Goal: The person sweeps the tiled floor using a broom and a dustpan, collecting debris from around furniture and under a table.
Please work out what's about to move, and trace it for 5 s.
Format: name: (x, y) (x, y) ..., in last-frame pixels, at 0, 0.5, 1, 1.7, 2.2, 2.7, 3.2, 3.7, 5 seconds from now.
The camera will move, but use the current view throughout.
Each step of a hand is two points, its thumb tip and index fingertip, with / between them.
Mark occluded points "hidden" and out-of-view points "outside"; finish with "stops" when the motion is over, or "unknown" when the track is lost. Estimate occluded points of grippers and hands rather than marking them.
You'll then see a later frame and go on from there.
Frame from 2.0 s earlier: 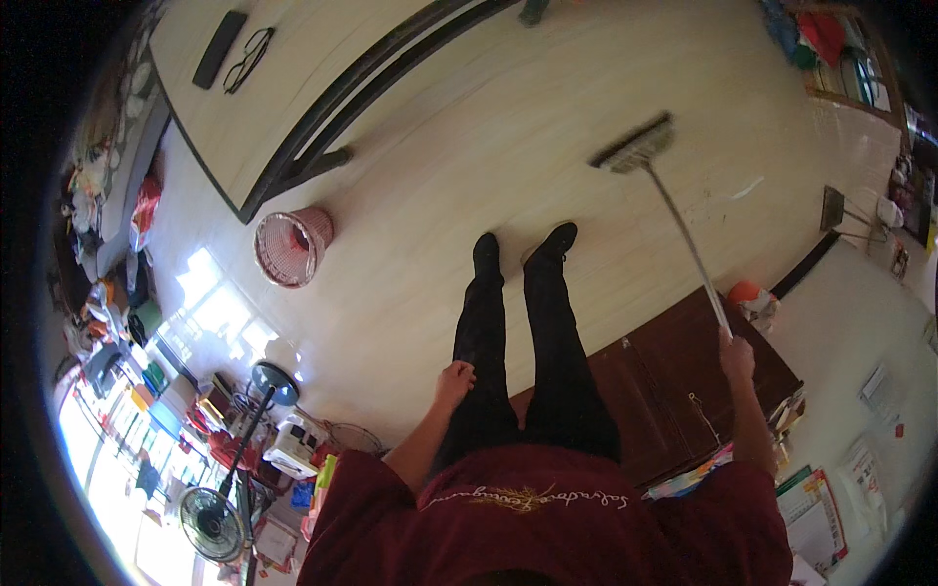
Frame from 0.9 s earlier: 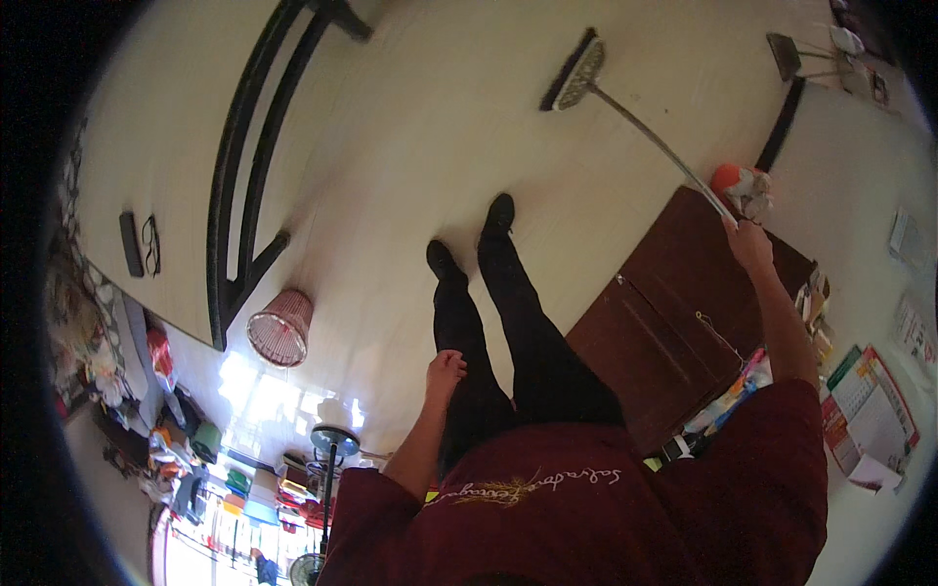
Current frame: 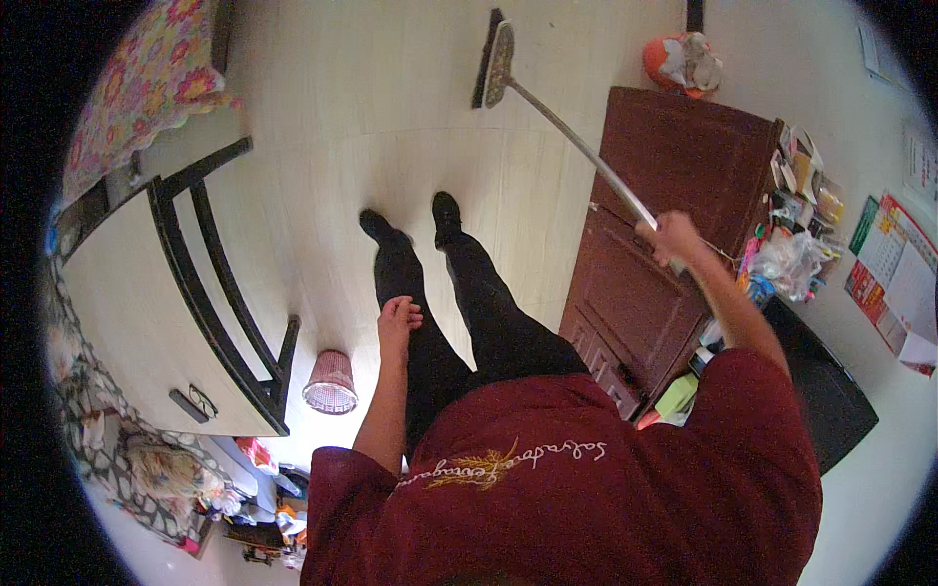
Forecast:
broom with metal handle: (575, 139) (544, 279) (567, 221) outside (568, 188) (525, 45) outside (439, 29) (350, 69)
left hand: (405, 299)/(410, 300) (329, 277)/(334, 279) (323, 274)/(326, 277) (378, 244)/(382, 249) (358, 252)/(361, 256) (370, 258)/(373, 262) unknown
right hand: (644, 230)/(657, 241) (543, 333)/(549, 341) (592, 218)/(579, 225) (641, 21)/(640, 26) (578, 212)/(579, 217) (549, 27)/(553, 33) outside (468, 32)/(467, 31) (388, 90)/(363, 92)

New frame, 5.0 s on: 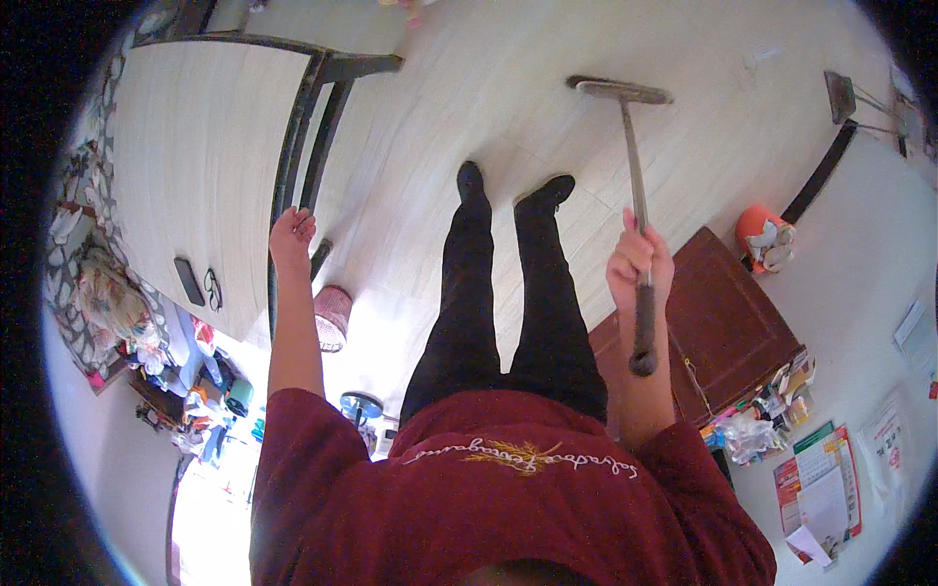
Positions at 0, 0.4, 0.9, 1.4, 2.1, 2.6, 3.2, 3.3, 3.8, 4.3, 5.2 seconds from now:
broom with metal handle: (636, 179) (544, 208) (416, 225) (609, 147) (512, 123) (487, 110) (492, 118) (485, 127) (422, 160) (495, 153) (502, 149)
left hand: (286, 210)/(296, 209) (260, 223)/(299, 203) (266, 232)/(297, 205) (264, 233)/(297, 201) (264, 232)/(285, 189) (265, 239)/(293, 203) (255, 249)/(289, 214) (257, 252)/(293, 217) (256, 253)/(296, 219) (254, 249)/(293, 212) (253, 239)/(292, 201)
right hand: (650, 228)/(635, 212) (585, 322)/(575, 314) (454, 267)/(450, 263) (644, 214)/(635, 191) (569, 196)/(567, 173) (525, 174)/(525, 155) (540, 195)/(551, 166) (534, 204)/(542, 176) (461, 216)/(466, 201) (534, 243)/(538, 219) (539, 233)/(534, 210)

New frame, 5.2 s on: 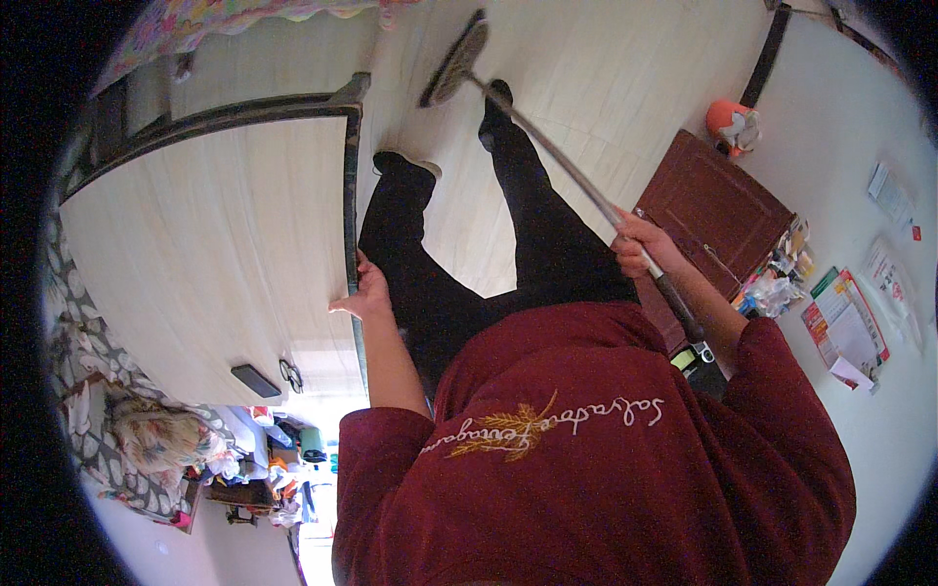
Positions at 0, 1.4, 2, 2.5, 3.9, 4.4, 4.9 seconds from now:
broom with metal handle: (564, 163) (250, 70) (123, 88) (147, 69) (284, 59) (419, 28) (453, 41)
small crumpled grey-white cloth: (182, 66) (182, 66) (182, 66) (182, 66) (182, 66) (182, 66) (327, 95)
left hand: (324, 312)/(341, 259) (259, 267)/(272, 258) (179, 229)/(160, 250) (182, 230)/(163, 249) (175, 247)/(161, 270) (199, 170)/(191, 170) (316, 90)/(313, 84)
right hand: (623, 226)/(604, 204) (353, 75)/(329, 46) (150, 67)/(141, 70) (176, 50)/(164, 54) (371, 38)/(340, 34) (532, 55)/(511, 32) (520, 51)/(518, 37)

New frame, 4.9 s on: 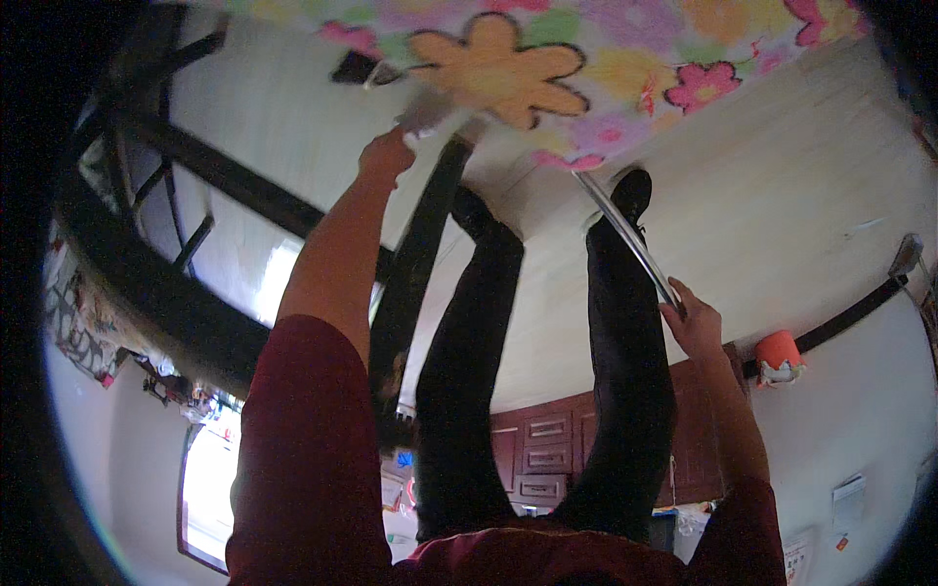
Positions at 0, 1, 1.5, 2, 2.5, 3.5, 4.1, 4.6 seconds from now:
broom with metal handle: (608, 212) (583, 245) (631, 339) (424, 205) (561, 202) (681, 383) (690, 336) (672, 364)
small crumpled grey-white cloth: (422, 126) (205, 16) hidden hidden hidden hidden hidden hidden
right hand: (665, 306)/(677, 278) (639, 352)/(641, 360) (659, 467)/(652, 472) (570, 302)/(584, 288) (714, 293)/(734, 284) (698, 473)/(698, 473) (712, 414)/(714, 409) (696, 446)/(697, 441)

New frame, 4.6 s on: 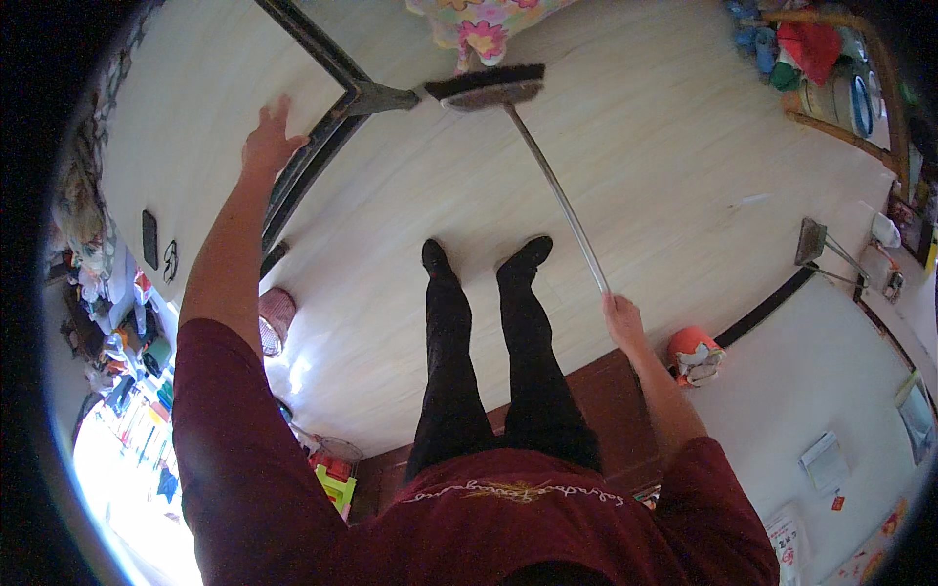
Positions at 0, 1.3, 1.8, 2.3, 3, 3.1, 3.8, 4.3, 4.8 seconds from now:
broom with metal handle: (561, 198) (401, 227) (386, 142) (405, 217) (609, 292) (589, 287) (589, 244) (680, 251) (604, 141)
right hand: (607, 294)/(610, 310) (451, 284)/(465, 291) (386, 185)/(391, 192) (432, 288)/(438, 293) (651, 389)/(654, 403) (638, 376)/(643, 383) (650, 295)/(661, 305) (724, 355)/(724, 367) (640, 204)/(648, 216)

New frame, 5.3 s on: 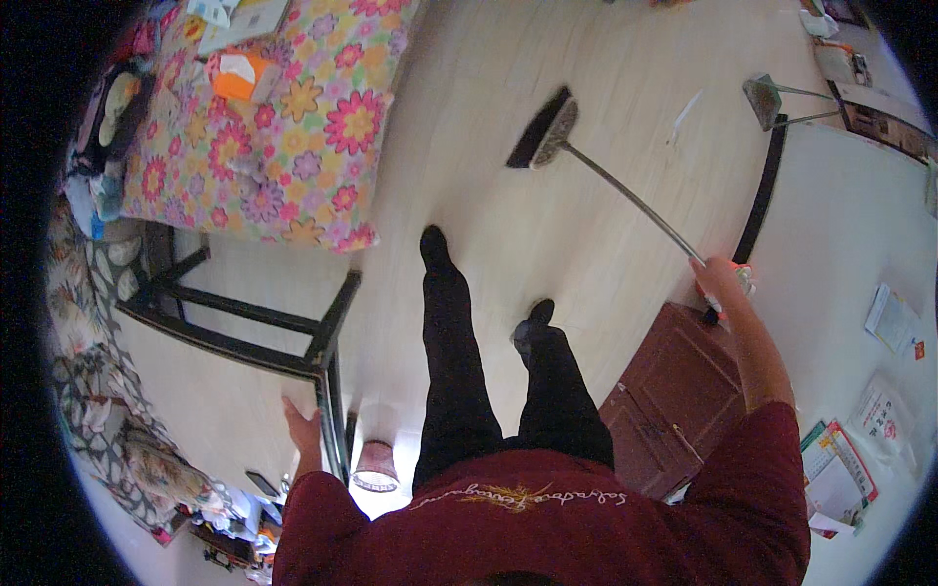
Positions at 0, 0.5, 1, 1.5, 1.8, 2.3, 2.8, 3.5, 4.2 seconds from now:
broom with metal handle: (638, 202) (515, 138) (685, 172) (586, 48) (598, 56) (617, 46) (656, 95) (717, 62) (730, 88)
left hand: (317, 413)/(283, 396) (333, 360)/(334, 361) (440, 375)/(441, 376) (402, 196)/(405, 211) (337, 186)/(334, 203) (395, 144)/(386, 156) (440, 51)/(434, 55) outside outside
right hand: (694, 262)/(707, 274) (568, 173)/(581, 188) (728, 231)/(732, 245) (626, 93)/(630, 109) (645, 99)/(652, 122) (670, 109)/(671, 137) (690, 145)/(689, 166) (734, 94)/(731, 114) (742, 115)/(740, 134)

